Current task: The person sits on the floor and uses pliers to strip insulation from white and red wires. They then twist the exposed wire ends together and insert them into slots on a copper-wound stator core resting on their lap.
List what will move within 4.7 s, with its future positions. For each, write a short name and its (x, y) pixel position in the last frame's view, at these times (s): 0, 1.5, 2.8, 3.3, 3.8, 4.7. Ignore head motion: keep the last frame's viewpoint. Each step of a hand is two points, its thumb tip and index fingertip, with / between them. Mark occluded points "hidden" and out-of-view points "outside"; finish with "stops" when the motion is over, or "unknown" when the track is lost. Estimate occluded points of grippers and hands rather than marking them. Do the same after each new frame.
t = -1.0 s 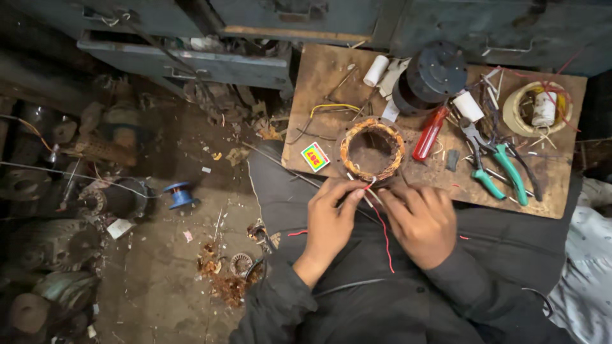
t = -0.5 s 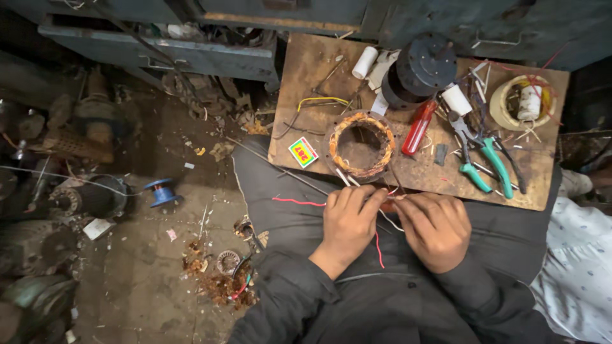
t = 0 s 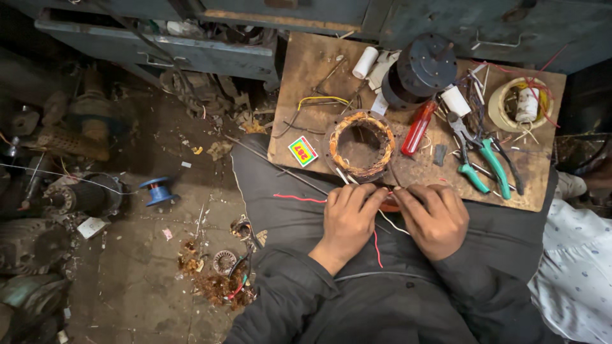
right hand: (401, 200)/(398, 186) (402, 192)/(407, 186) (416, 184)/(410, 184) (410, 187)/(403, 188) stops

